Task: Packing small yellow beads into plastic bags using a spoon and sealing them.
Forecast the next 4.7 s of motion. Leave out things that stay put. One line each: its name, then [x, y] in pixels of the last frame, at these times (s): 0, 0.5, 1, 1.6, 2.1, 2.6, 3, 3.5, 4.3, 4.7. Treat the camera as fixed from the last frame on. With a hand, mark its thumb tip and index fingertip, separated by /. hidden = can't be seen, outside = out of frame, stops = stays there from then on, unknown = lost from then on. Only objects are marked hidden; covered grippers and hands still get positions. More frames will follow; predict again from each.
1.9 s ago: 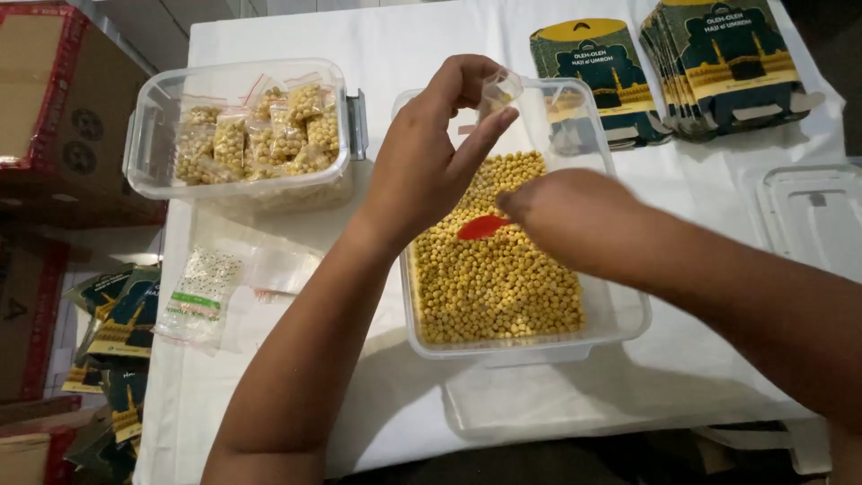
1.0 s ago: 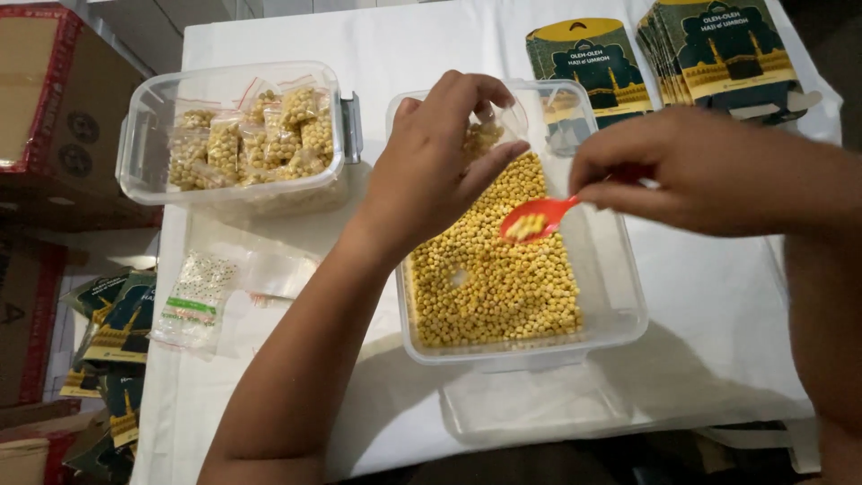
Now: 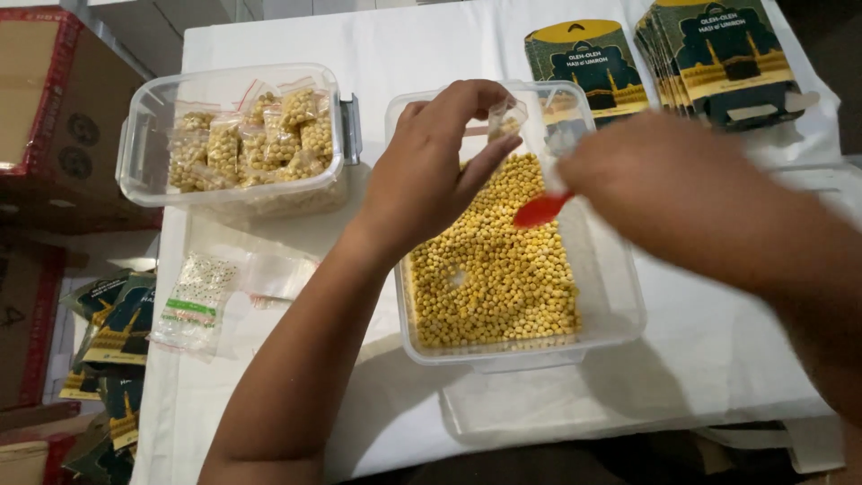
red plastic spoon: [563, 198] [522, 268] [618, 139] [575, 170] [468, 259] stops
small clear zip bag: [505, 124] [487, 104] [493, 142] [503, 126] [481, 134] [506, 141] [509, 147] [499, 140] [235, 31] [203, 121]
left hand: [518, 145]/[503, 105] [496, 116]/[489, 97] [526, 158]/[507, 119] [521, 142]/[497, 108] [521, 152]/[482, 110] [490, 112]/[481, 118] [498, 121]/[488, 124] [506, 127]/[487, 122] [229, 23]/[190, 12] [168, 89]/[152, 74]
right hand: [580, 211]/[564, 208] [533, 252]/[531, 271] [642, 127]/[633, 127] [607, 154]/[606, 173] [513, 141]/[513, 137] [530, 103]/[532, 110] [525, 115]/[523, 117] [505, 127]/[515, 127] [491, 140]/[493, 106] [485, 160]/[486, 121]

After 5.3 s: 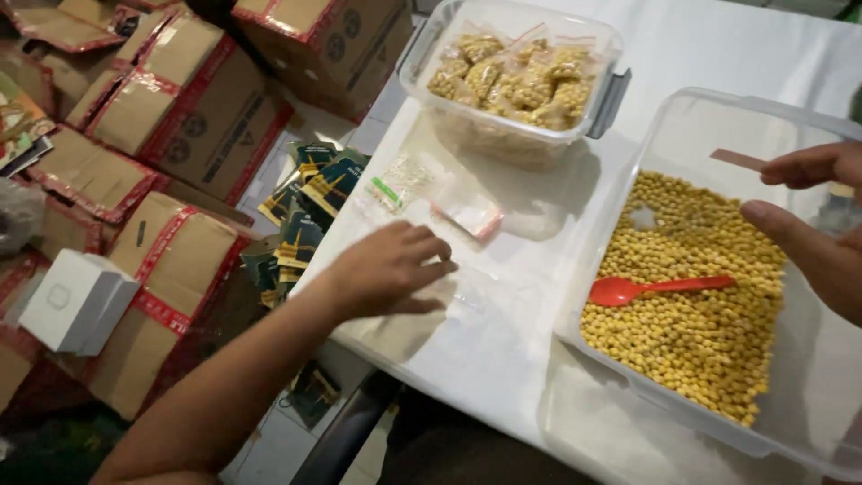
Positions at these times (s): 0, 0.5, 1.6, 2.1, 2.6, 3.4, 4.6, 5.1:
small clear zip bag: [467, 290] [446, 286] [473, 245] [840, 138] [860, 109] [837, 152] [835, 151] [781, 137]
left hand: [445, 305]/[455, 273] [434, 267]/[436, 266] [481, 245]/[482, 240] [856, 118]/outside outside [854, 153]/[834, 156] [839, 201]/outside [838, 154]/[834, 99]
right hand: [750, 205]/[770, 169] [750, 206]/[777, 169] [738, 220]/[751, 197] outside outside [858, 162]/[855, 179] [858, 148]/outside [685, 300]/[678, 303]

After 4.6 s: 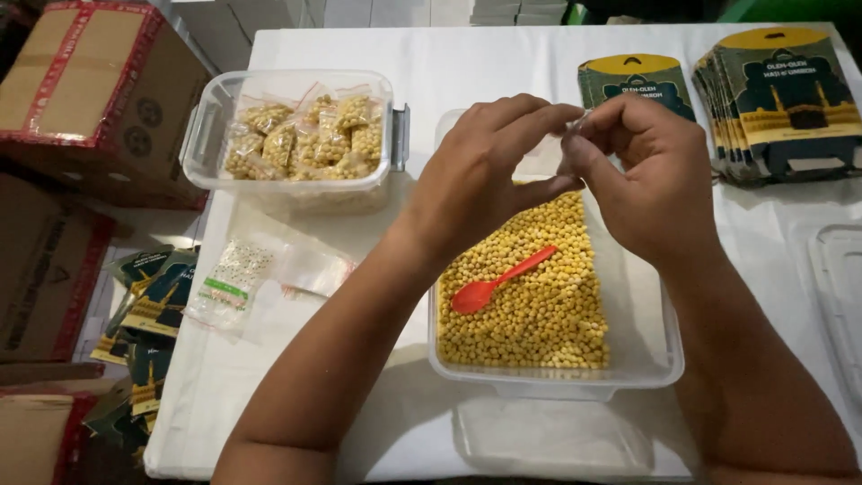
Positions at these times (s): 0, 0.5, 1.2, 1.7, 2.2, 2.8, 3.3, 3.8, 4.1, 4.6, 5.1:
red plastic spoon: [501, 280] [494, 290] [490, 316] [563, 275] [648, 168] [642, 168] [658, 175] [595, 246] [531, 332] [601, 250] [677, 151]
small clear zip bag: [559, 141] [519, 141] [522, 139] [534, 154] [544, 177] [548, 195] [548, 189] [552, 141] [554, 138] [548, 133] [556, 173]
left hand: [574, 180]/[576, 121] [552, 150]/[534, 107] [560, 162]/[539, 105] [569, 181]/[552, 125] [580, 210]/[568, 159] [578, 220]/[586, 152] [584, 219]/[578, 165] [569, 149]/[556, 124] [563, 146]/[553, 115] [559, 142]/[550, 111] [586, 193]/[572, 155]
right hand: [564, 140]/[571, 146] [527, 286]/[523, 291] [509, 305]/[513, 317] [572, 275]/[584, 286] [672, 166]/[676, 159] [658, 169]/[668, 169] [682, 167]/[708, 186] [613, 239]/[609, 248] [567, 321]/[551, 329] [617, 248]/[606, 250] [704, 146]/[703, 142]

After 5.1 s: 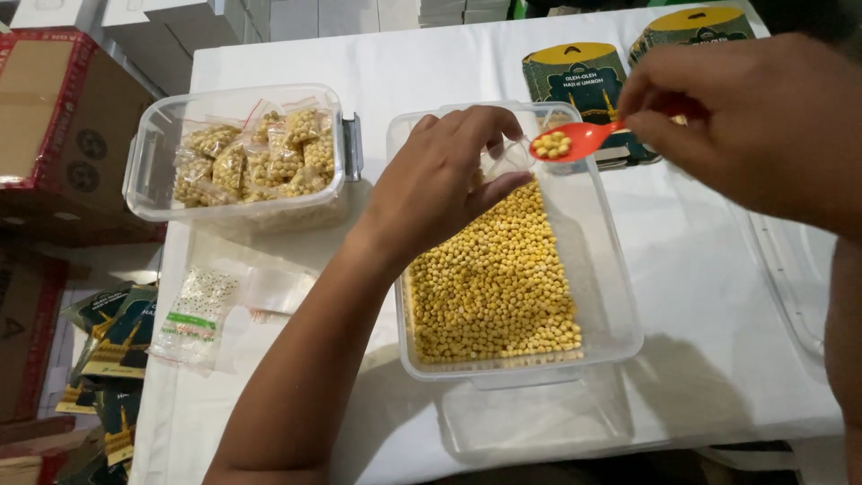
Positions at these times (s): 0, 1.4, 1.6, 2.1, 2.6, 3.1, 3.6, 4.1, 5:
red plastic spoon: [610, 128] [589, 134] [591, 128] [528, 301] [538, 235] [622, 133] [603, 122] [534, 291] [619, 119]
small clear zip bag: [501, 160] [506, 160] [506, 156] [486, 123] [485, 126] [503, 161] [505, 167] [491, 131] [500, 151]
left hand: [531, 177]/[514, 142] [530, 180]/[524, 132] [528, 176]/[521, 127] [500, 131]/[499, 107] [499, 134]/[500, 110] [524, 174]/[515, 149] [529, 181]/[515, 153] [504, 140]/[507, 116] [521, 165]/[511, 135]
right hand: [634, 121]/[633, 117] [607, 132]/[622, 133] [640, 123]/[659, 161] [550, 290]/[540, 288] [552, 233]/[555, 239] [640, 127]/[642, 122] [614, 114]/[640, 118] [553, 293]/[540, 278] [635, 116]/[638, 105]

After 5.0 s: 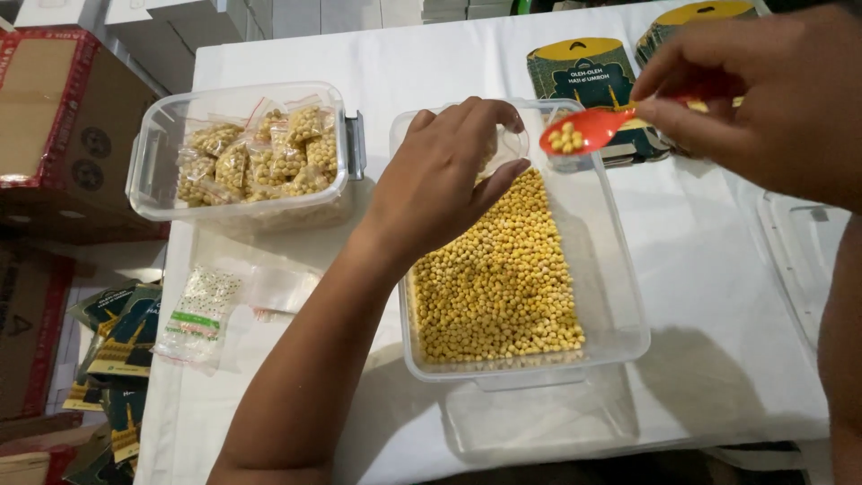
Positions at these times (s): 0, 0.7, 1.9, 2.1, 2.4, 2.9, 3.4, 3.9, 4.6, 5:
red plastic spoon: [625, 116] [564, 191] [600, 180] [632, 118] [608, 111] [584, 165] [504, 313] [556, 218] [623, 108] [601, 135]
small clear zip bag: [504, 148] [498, 130] [493, 141] [504, 153] [508, 159] [494, 132] [493, 133] [491, 139] [504, 162] [502, 147]
left hand: [524, 163]/[514, 133] [515, 143]/[511, 111] [520, 154]/[506, 118] [529, 172]/[516, 132] [533, 175]/[520, 139] [511, 140]/[506, 114] [506, 137]/[501, 107] [515, 149]/[503, 124] [530, 176]/[516, 143] [522, 160]/[509, 130]
right hand: [641, 112]/[644, 101] [591, 181]/[583, 194] [623, 178]/[601, 181] [649, 111]/[642, 119] [631, 96]/[639, 115] [613, 153]/[610, 168] [534, 294]/[524, 301] [572, 217]/[564, 219] [641, 91]/[644, 99] [612, 125]/[614, 135]

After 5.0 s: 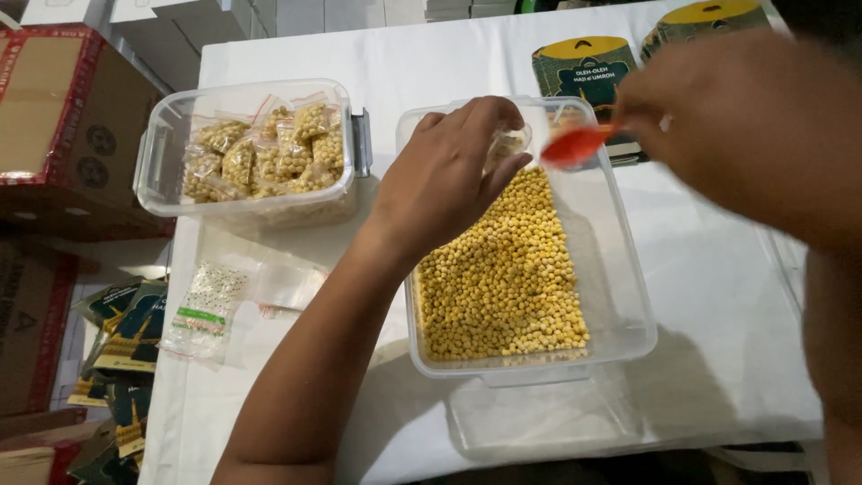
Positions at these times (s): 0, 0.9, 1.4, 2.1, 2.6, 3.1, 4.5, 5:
red plastic spoon: [606, 132] [491, 275] stops
small clear zip bag: [508, 144] [515, 140] [515, 148] [514, 145] [298, 71] hidden hidden hidden
small clear zip bag: hidden hidden hidden hidden hidden [288, 349] [531, 90] [512, 130]
left hand: [527, 157]/[514, 127] [510, 124]/[502, 119] [505, 124]/[499, 132] [494, 124]/[488, 134] [278, 32]/[277, 38] [301, 214]/[280, 153] [519, 105]/[489, 73] [531, 143]/[487, 159]
right hand: [617, 123]/[620, 133] [539, 122]/[541, 123] [539, 117]/[536, 120] [538, 118]/[542, 121] [493, 161]/[496, 140] [485, 177]/[487, 159] [562, 102]/[564, 106] [507, 151]/[518, 155]

